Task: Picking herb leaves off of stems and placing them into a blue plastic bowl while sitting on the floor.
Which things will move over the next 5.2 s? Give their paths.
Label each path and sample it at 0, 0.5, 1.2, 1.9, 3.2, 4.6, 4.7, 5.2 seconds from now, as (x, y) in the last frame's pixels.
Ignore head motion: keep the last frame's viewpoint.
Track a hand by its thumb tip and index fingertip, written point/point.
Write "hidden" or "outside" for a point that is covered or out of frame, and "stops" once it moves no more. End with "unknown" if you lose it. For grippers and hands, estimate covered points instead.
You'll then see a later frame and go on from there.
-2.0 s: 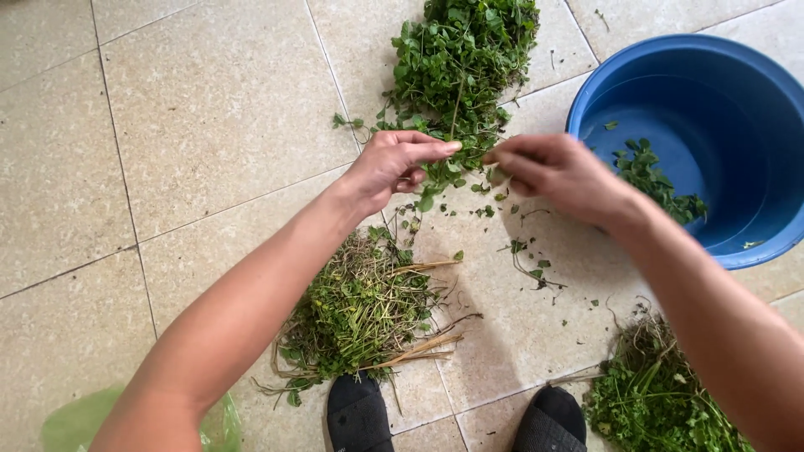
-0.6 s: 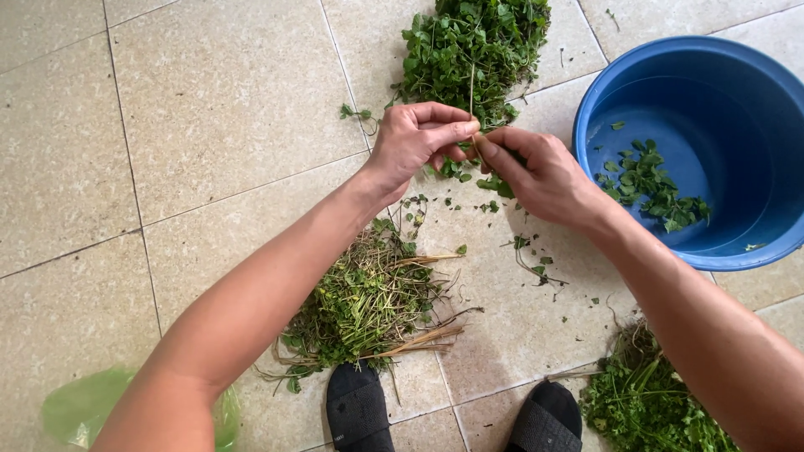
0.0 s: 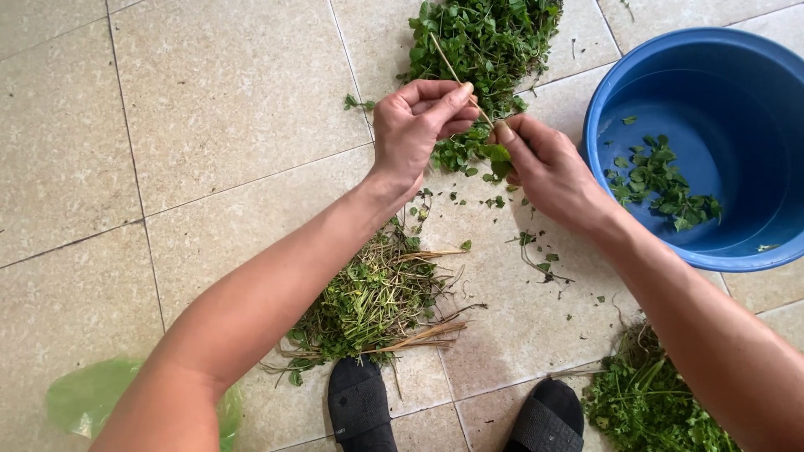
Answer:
pile of leafy green herbs: (480, 53) (480, 53) (461, 60) (467, 52) outside stops
small herb sprig: (359, 104) (359, 104) (359, 104) (359, 104) (359, 104) (359, 104) (400, 32) (416, 40)
handful of plucked herb leaves: (502, 161) (552, 131) hidden hidden hidden (506, 125) (503, 134) (504, 126)
left hand: (465, 92)/(464, 92) (405, 241)/(402, 232) outside outside (465, 54)/(480, 83) (377, 61)/(393, 62) (381, 47)/(394, 47) (388, 49)/(407, 51)
right hand: (500, 130)/(493, 147) (559, 98)/(546, 116) (523, 126)/(524, 134) (532, 88)/(533, 96) (507, 52)/(489, 64) (493, 97)/(488, 118) (490, 105)/(485, 126) (491, 102)/(481, 122)

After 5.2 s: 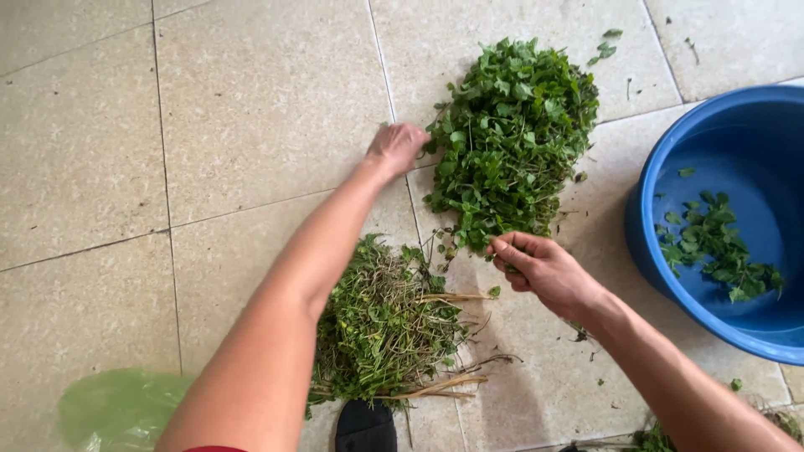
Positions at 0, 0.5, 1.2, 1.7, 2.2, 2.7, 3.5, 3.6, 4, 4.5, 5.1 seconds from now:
small herb sprig: (425, 146) (447, 185) (471, 257) (474, 283) (493, 283) (470, 292) hidden hidden hidden hidden hidden
short leafy herb sprig: hidden hidden hidden hidden hidden hidden hidden (422, 128) (407, 139) (478, 219) (475, 216)
handful of plucked herb leaves: (513, 266) (507, 240) hidden hidden hidden hidden (510, 275) (507, 283) (515, 275) (515, 238) hidden
left hand: (396, 143)/(416, 143) (437, 149)/(436, 145) (478, 182)/(474, 149) (476, 187)/(476, 135) (480, 196)/(489, 166) (452, 174)/(460, 145) (417, 134)/(418, 134) (417, 126)/(416, 124) (402, 132)/(397, 126) (467, 223)/(466, 217) (463, 217)/(469, 213)
right hand: (500, 240)/(489, 256) (501, 216)/(480, 216) (486, 201)/(475, 208) (499, 200)/(475, 208) (492, 205)/(478, 211) (486, 213)/(467, 223) (504, 244)/(490, 255) (499, 252)/(486, 264) (499, 242)/(485, 253) (504, 191)/(475, 205) (507, 217)/(497, 228)

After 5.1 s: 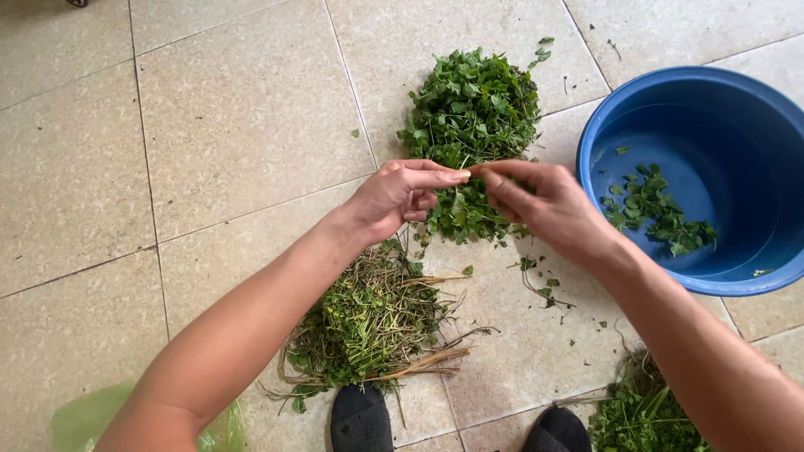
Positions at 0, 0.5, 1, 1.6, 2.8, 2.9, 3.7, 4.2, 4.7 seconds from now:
handful of plucked herb leaves: hidden hidden hidden hidden (542, 205) (534, 205) (544, 229) (545, 208) (546, 188)
left hand: (454, 179)/(460, 177) (462, 167)/(472, 168) (459, 162)/(464, 165) (457, 148)/(463, 144) (430, 256)/(418, 268) (456, 228)/(450, 239) (456, 178)/(463, 148) (465, 183)/(478, 171) (451, 165)/(451, 158)
right hand: (494, 175)/(486, 191) (480, 181)/(465, 194) (468, 192)/(459, 180) (488, 166)/(470, 169) (530, 165)/(517, 173) (522, 166)/(504, 170) (523, 190)/(501, 188) (496, 173)/(489, 175) (514, 172)/(515, 166)

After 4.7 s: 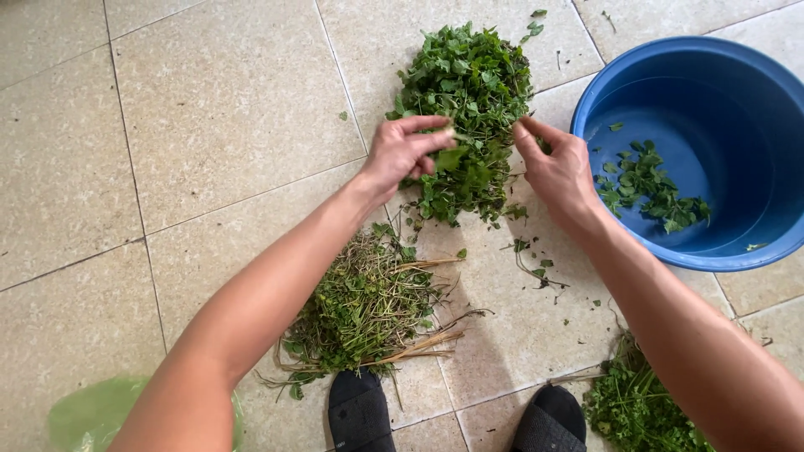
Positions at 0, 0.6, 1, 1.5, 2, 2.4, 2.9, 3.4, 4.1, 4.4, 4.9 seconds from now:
herb sprig with broad leaves: (455, 148) (472, 176) (446, 183) (469, 195) (463, 153) (464, 153) (453, 104) hidden hidden hidden hidden
herb sprig with light green leaves: hidden hidden hidden hidden hidden hidden hidden hidden (481, 182) (479, 153) (447, 183)
handful of plucked herb leaves: (544, 147) (520, 159) (534, 161) (513, 186) (529, 172) (510, 161) (557, 149) (697, 192) hidden hidden hidden
left hand: (443, 129)/(443, 122) (474, 165)/(484, 163) (458, 172)/(458, 176) (480, 183)/(480, 179) (456, 135)/(455, 135) (465, 130)/(464, 135) (446, 118)/(446, 112) (384, 270)/(363, 274) (472, 187)/(471, 169) (474, 159)/(475, 156) (452, 163)/(449, 169)
right hand: (510, 132)/(510, 127) (488, 149)/(470, 138) (524, 155)/(519, 170) (482, 196)/(484, 197) (519, 135)/(506, 162) (474, 152)/(459, 154) (570, 135)/(552, 139) (533, 147)/(535, 148) (491, 158)/(482, 169) (490, 145)/(479, 138) (509, 133)/(505, 150)

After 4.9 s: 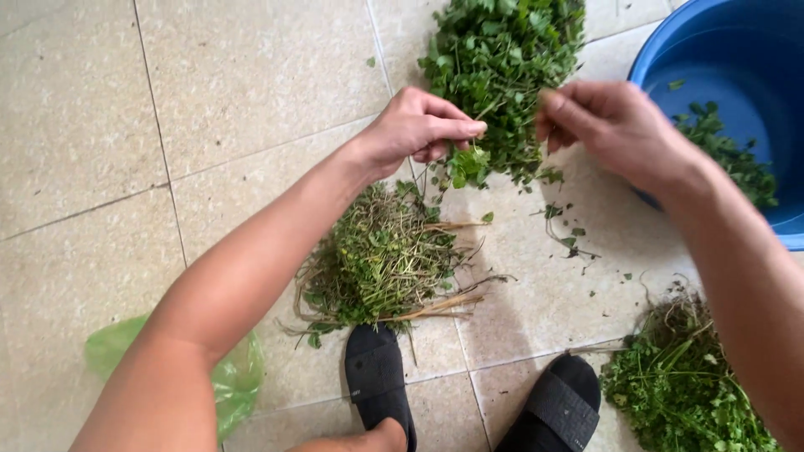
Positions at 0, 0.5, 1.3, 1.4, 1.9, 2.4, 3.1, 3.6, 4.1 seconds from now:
herb sprig with light green leaves: (470, 157) (505, 116) hidden hidden hidden hidden hidden hidden hidden
thin leafy herb sprig: hidden hidden (517, 175) (516, 169) (481, 156) (496, 163) (502, 155) (474, 128) (489, 160)
left hand: (478, 136)/(473, 142) (497, 99)/(501, 104) (411, 245)/(392, 243) (427, 213)/(417, 214) (466, 141)/(467, 134) (492, 156)/(495, 162) (485, 157)/(484, 160) (464, 146)/(461, 155) (471, 162)/(476, 167)
right hand: (542, 105)/(535, 125) (520, 102)/(497, 114) (514, 177)/(513, 173) (510, 175)/(512, 170) (491, 145)/(502, 136) (562, 114)/(526, 121) (536, 145)/(545, 178) (587, 122)/(572, 147) (514, 158)/(518, 177)

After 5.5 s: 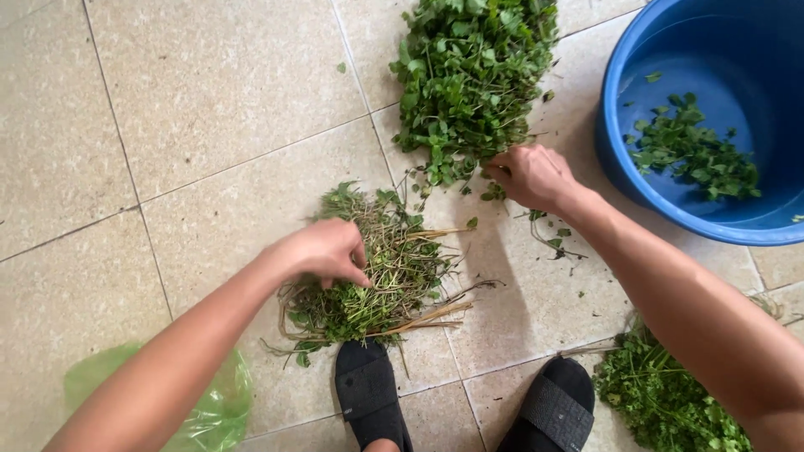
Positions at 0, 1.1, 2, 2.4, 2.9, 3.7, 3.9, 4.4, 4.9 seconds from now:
little herb sprig: (490, 173) (474, 142) (391, 294) hidden hidden hidden hidden hidden hidden
herb sprig with long curved stem: hidden hidden (478, 177) (472, 170) (503, 122) (513, 132) (508, 133) (495, 115) (490, 111)
left hand: (375, 275)/(370, 264) (461, 137)/(459, 156) (388, 299)/(386, 286) (413, 223)/(416, 214) (473, 153)/(477, 143) (487, 96)/(491, 100) (490, 93)/(495, 99) (490, 79)/(489, 73) (466, 66)/(466, 63)
right hand: (493, 169)/(488, 167) (476, 143)/(479, 140) (491, 180)/(478, 177) (483, 168)/(482, 164) (537, 77)/(534, 84) (513, 116)/(504, 113) (510, 124)/(507, 128) (533, 97)/(511, 110) (503, 102)/(498, 120)

